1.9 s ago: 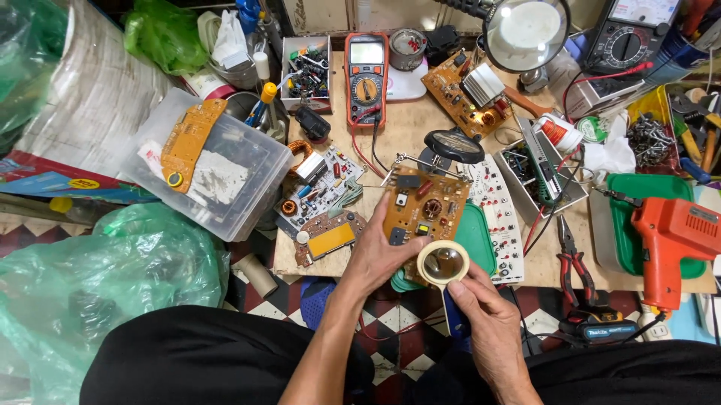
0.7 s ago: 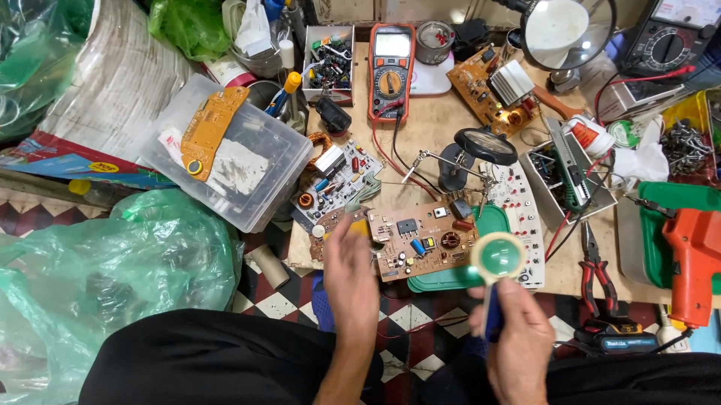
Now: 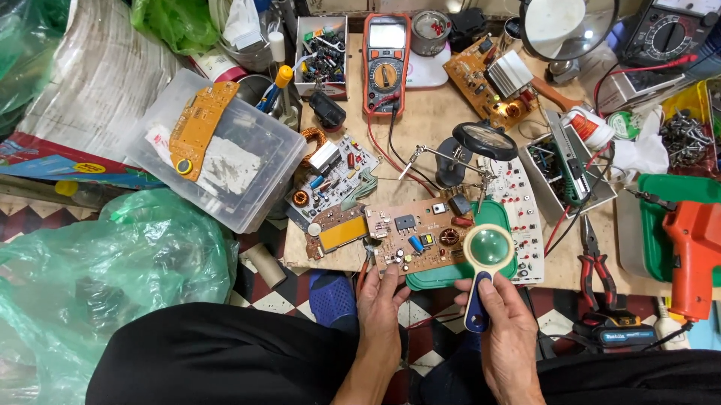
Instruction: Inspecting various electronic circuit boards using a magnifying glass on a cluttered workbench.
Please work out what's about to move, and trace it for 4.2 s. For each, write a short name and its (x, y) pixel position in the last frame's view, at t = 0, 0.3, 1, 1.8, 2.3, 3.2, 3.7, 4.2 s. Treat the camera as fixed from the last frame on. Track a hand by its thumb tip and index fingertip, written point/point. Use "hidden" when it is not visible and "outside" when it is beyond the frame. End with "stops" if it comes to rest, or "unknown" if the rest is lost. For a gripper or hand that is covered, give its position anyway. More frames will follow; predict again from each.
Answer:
cream handheld magnifying glass with blue handle: (487, 259) (463, 267) (420, 286) (419, 285) (423, 279) (483, 265) stops
right hand: (486, 286)/(476, 270) (468, 292)/(457, 273) (428, 307)/(417, 288) (427, 306)/(417, 286) (434, 302)/(422, 287) (484, 282)/(474, 273) stops

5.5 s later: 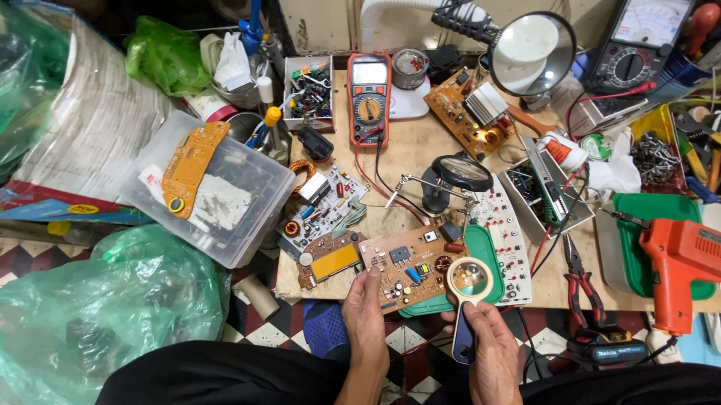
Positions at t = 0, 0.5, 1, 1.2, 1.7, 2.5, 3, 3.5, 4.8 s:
large brown circuit board with copper coil and green underside: (413, 264) (416, 266) (415, 265) (416, 264) (416, 264) (416, 268) (425, 260) (448, 292) (446, 291)
cream handheld magnifying glass with blue handle: (469, 290) (470, 293) (469, 292) (470, 290) (469, 289) (473, 288) (509, 299) (505, 309) (503, 301)
left hand: (374, 273)/(378, 272) (377, 278)/(388, 279) (386, 271)/(387, 284) (388, 265)/(384, 286) (391, 267)/(387, 282) (395, 274)/(380, 264) (402, 286)/(401, 264) (448, 345)/(463, 320) (435, 349)/(442, 327)
right hand: (471, 308)/(462, 303) (474, 309)/(461, 306) (472, 308)/(460, 304) (473, 307)/(462, 303) (471, 306)/(460, 300) (474, 304)/(463, 300) (498, 309)/(488, 289) (489, 312)/(473, 299) (479, 309)/(472, 305)

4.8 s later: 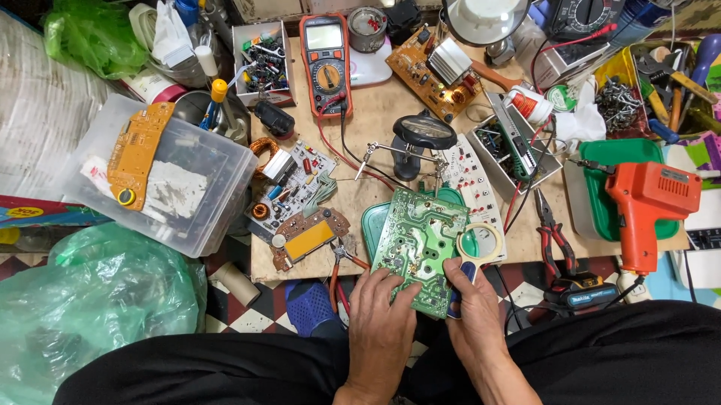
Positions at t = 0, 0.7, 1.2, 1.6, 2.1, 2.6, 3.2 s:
large brown circuit board with copper coil and green underside: (418, 250) (420, 249) (418, 250) (418, 249) (413, 247) (391, 235) (393, 247)
cream handheld magnifying glass with blue handle: (475, 253) (473, 252) (471, 252) (471, 252) (466, 252) (442, 234) (471, 235)
left hand: (411, 308)/(416, 287) (408, 311)/(414, 277) (407, 312)/(412, 278) (408, 309)/(409, 269) (412, 306)/(407, 267) (374, 292)/(373, 268) (356, 279)/(371, 260)
right hand: (452, 264)/(446, 261) (450, 265)/(444, 263) (449, 263)/(440, 256) (450, 263)/(440, 256) (449, 264)/(435, 255) (413, 258)/(406, 251) (441, 259)/(436, 246)

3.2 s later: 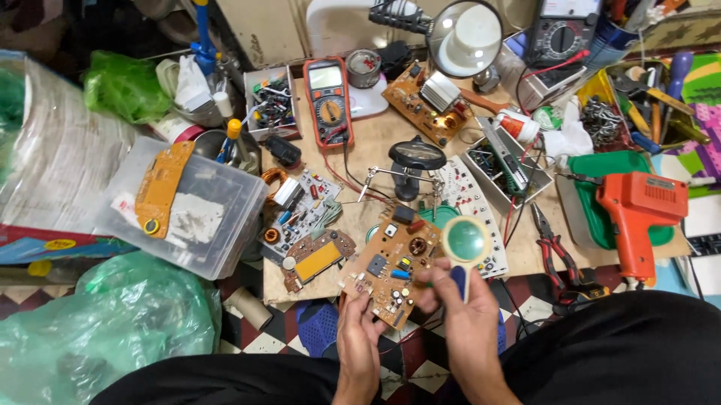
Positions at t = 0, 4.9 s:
cream handheld magnifying glass with blue handle: (464, 250) (529, 238)
long white circuit board with green underside: (473, 205) (479, 228)
right hand: (438, 274)/(433, 262) (496, 285)/(512, 243)

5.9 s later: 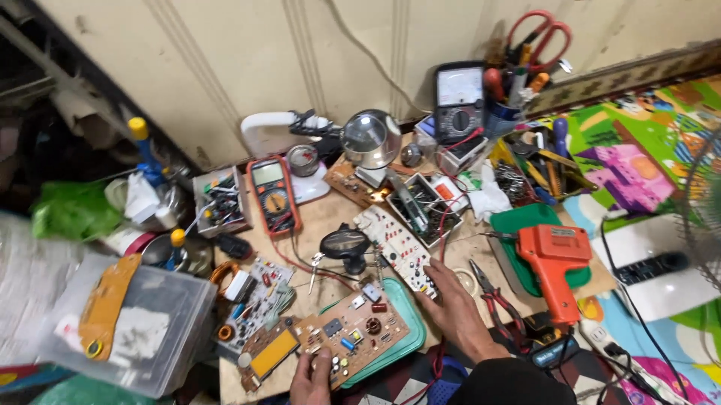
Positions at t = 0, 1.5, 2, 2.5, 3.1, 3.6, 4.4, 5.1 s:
large brown circuit board with copper coil and green underside: (351, 334) (336, 307) (343, 333) (336, 322) (337, 319) stops
long white circuit board with green underside: (398, 249) hidden (369, 245) (358, 246) (361, 243) (368, 246) (361, 237) (361, 237)
left hand: (326, 356)/(328, 355) (326, 343)/(325, 332) (310, 355)/(309, 352) (308, 335)/(291, 338) (311, 352)/(313, 358) (309, 357)/(322, 373) (309, 358)/(337, 356) (319, 359)/(346, 354)
right hand: (418, 298)/(426, 268) (325, 223)/(312, 211) (384, 264)/(374, 244) (382, 268)/(374, 268) (373, 274)/(373, 265) (402, 284)/(396, 282) (436, 315)/(426, 308) (422, 337)/(414, 321)

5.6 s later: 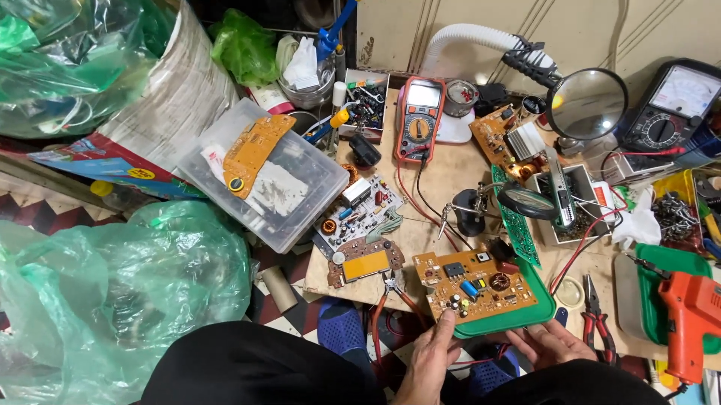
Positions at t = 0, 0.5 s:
left hand: (447, 313)/(460, 322) (439, 318)/(447, 337)
right hand: (539, 335)/(526, 314) (563, 321)/(556, 318)

